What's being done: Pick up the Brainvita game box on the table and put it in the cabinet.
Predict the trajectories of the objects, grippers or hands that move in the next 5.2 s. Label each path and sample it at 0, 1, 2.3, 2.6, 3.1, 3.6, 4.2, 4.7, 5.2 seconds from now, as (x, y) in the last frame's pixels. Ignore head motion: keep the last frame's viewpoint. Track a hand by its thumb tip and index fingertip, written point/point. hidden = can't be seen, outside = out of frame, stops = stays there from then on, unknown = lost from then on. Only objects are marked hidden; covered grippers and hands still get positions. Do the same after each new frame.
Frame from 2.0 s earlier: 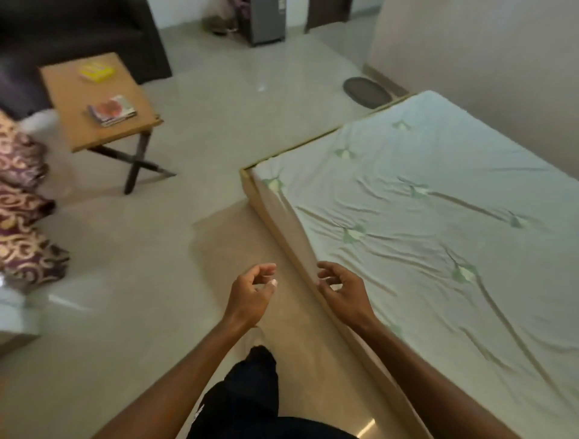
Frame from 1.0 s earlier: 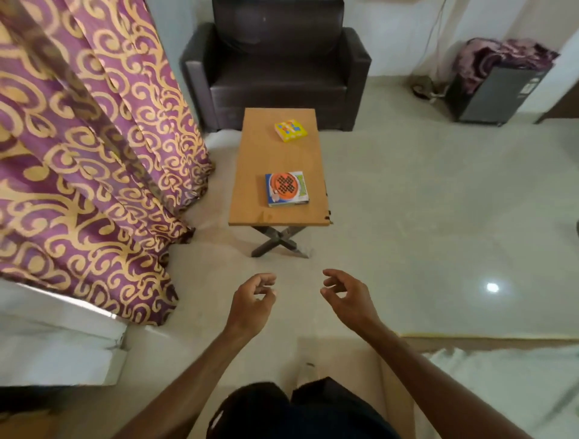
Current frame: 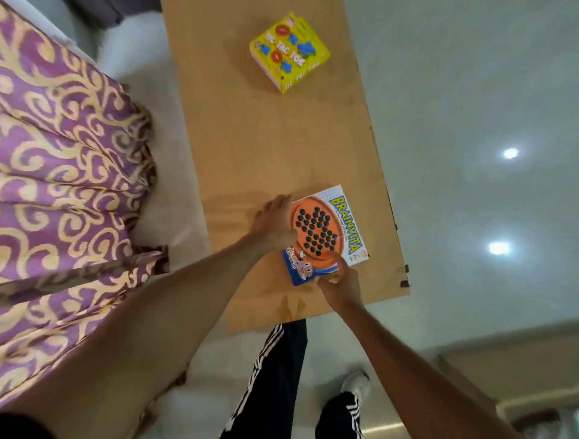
Brainvita game box: (321, 234) (350, 400) outside outside outside outside hidden hidden hidden
left hand: (297, 234)/(290, 195) outside outside outside outside outside unknown
right hand: (317, 283)/(325, 256) (411, 411)/(382, 361) outside outside outside outside unknown

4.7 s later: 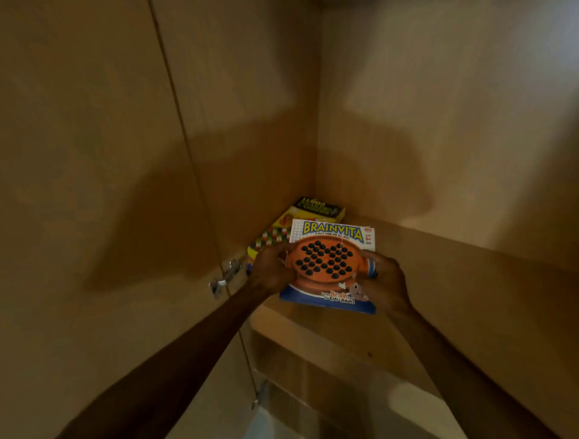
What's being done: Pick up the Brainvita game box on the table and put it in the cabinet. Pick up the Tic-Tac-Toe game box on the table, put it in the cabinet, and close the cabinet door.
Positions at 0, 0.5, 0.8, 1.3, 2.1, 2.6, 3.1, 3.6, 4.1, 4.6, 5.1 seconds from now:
Brainvita game box: (329, 264) (312, 231) (304, 223) stops
left hand: (293, 276)/(295, 252) (285, 247)/(289, 230) (279, 245)/(291, 225) (278, 301)/(274, 290) unknown
right hand: (357, 277)/(354, 255) (331, 248)/(327, 240) (321, 251)/(313, 237) (323, 285)/(317, 271) outside unknown

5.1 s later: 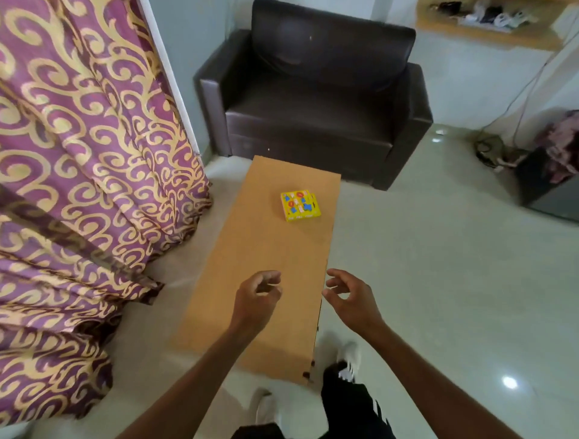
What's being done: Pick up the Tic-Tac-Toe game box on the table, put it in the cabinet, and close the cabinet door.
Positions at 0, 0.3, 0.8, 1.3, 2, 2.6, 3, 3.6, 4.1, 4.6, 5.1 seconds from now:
yellow Tic-Tac-Toe game box: (299, 205) (299, 205) (300, 202) (298, 219) (242, 370) outside hidden hidden hidden hidden hidden
left hand: (278, 291)/(282, 277) (299, 221)/(298, 216) (292, 197)/(285, 184) (301, 220)/(294, 220) (273, 410)/(244, 418) outside unknown
right hand: (323, 291)/(326, 272) (320, 219)/(320, 211) (303, 215)/(304, 203) (311, 223)/(304, 213) (276, 356)/(240, 348) outside unknown

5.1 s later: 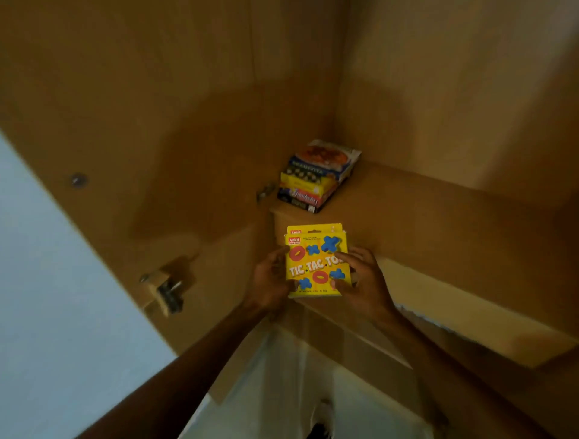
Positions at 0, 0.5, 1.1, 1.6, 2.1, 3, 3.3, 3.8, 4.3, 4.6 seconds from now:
yellow Tic-Tac-Toe game box: (318, 261) (330, 170) (314, 151) stops
left hand: (295, 288)/(291, 253) (321, 181)/(320, 159) (303, 166)/(305, 149) (305, 165)/(304, 150) (321, 229)/(319, 221) outside outside unknown
right hand: (334, 281)/(336, 255) (342, 180)/(345, 166) (330, 161)/(325, 152) (331, 160)/(328, 149) (355, 227)/(353, 216) outside unknown

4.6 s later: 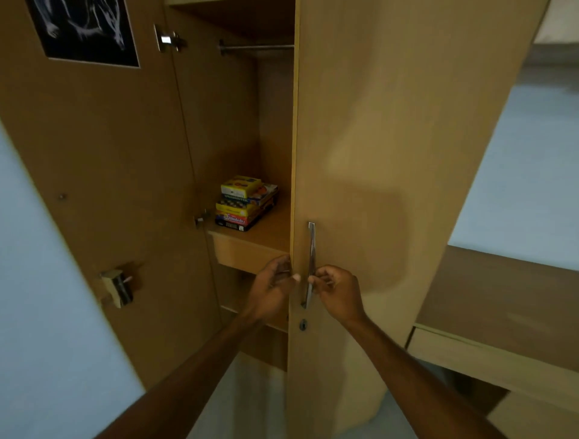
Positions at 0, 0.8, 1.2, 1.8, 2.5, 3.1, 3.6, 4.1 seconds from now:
wooden cabinet door with keyhole: (375, 208) (360, 164) (352, 155) (306, 149) stops
wooden cabinet door with latch and poster: (118, 204) (118, 204) (118, 204) (118, 204) (122, 179) (193, 183) (231, 165) (236, 152)
left hand: (300, 276)/(298, 258) (291, 195)/(296, 200) (293, 194)/(300, 198) (201, 249)/(201, 244) (70, 228)/(70, 223) (183, 225)/(187, 222) (253, 207)/(254, 209) (280, 192)/(279, 192)
right hand: (308, 278)/(312, 281) (298, 217)/(300, 221) (301, 215)/(300, 217) (235, 241)/(234, 239) (117, 242)/(118, 236) (193, 239)/(209, 230) (264, 217)/(287, 204) (287, 198)/(323, 177)

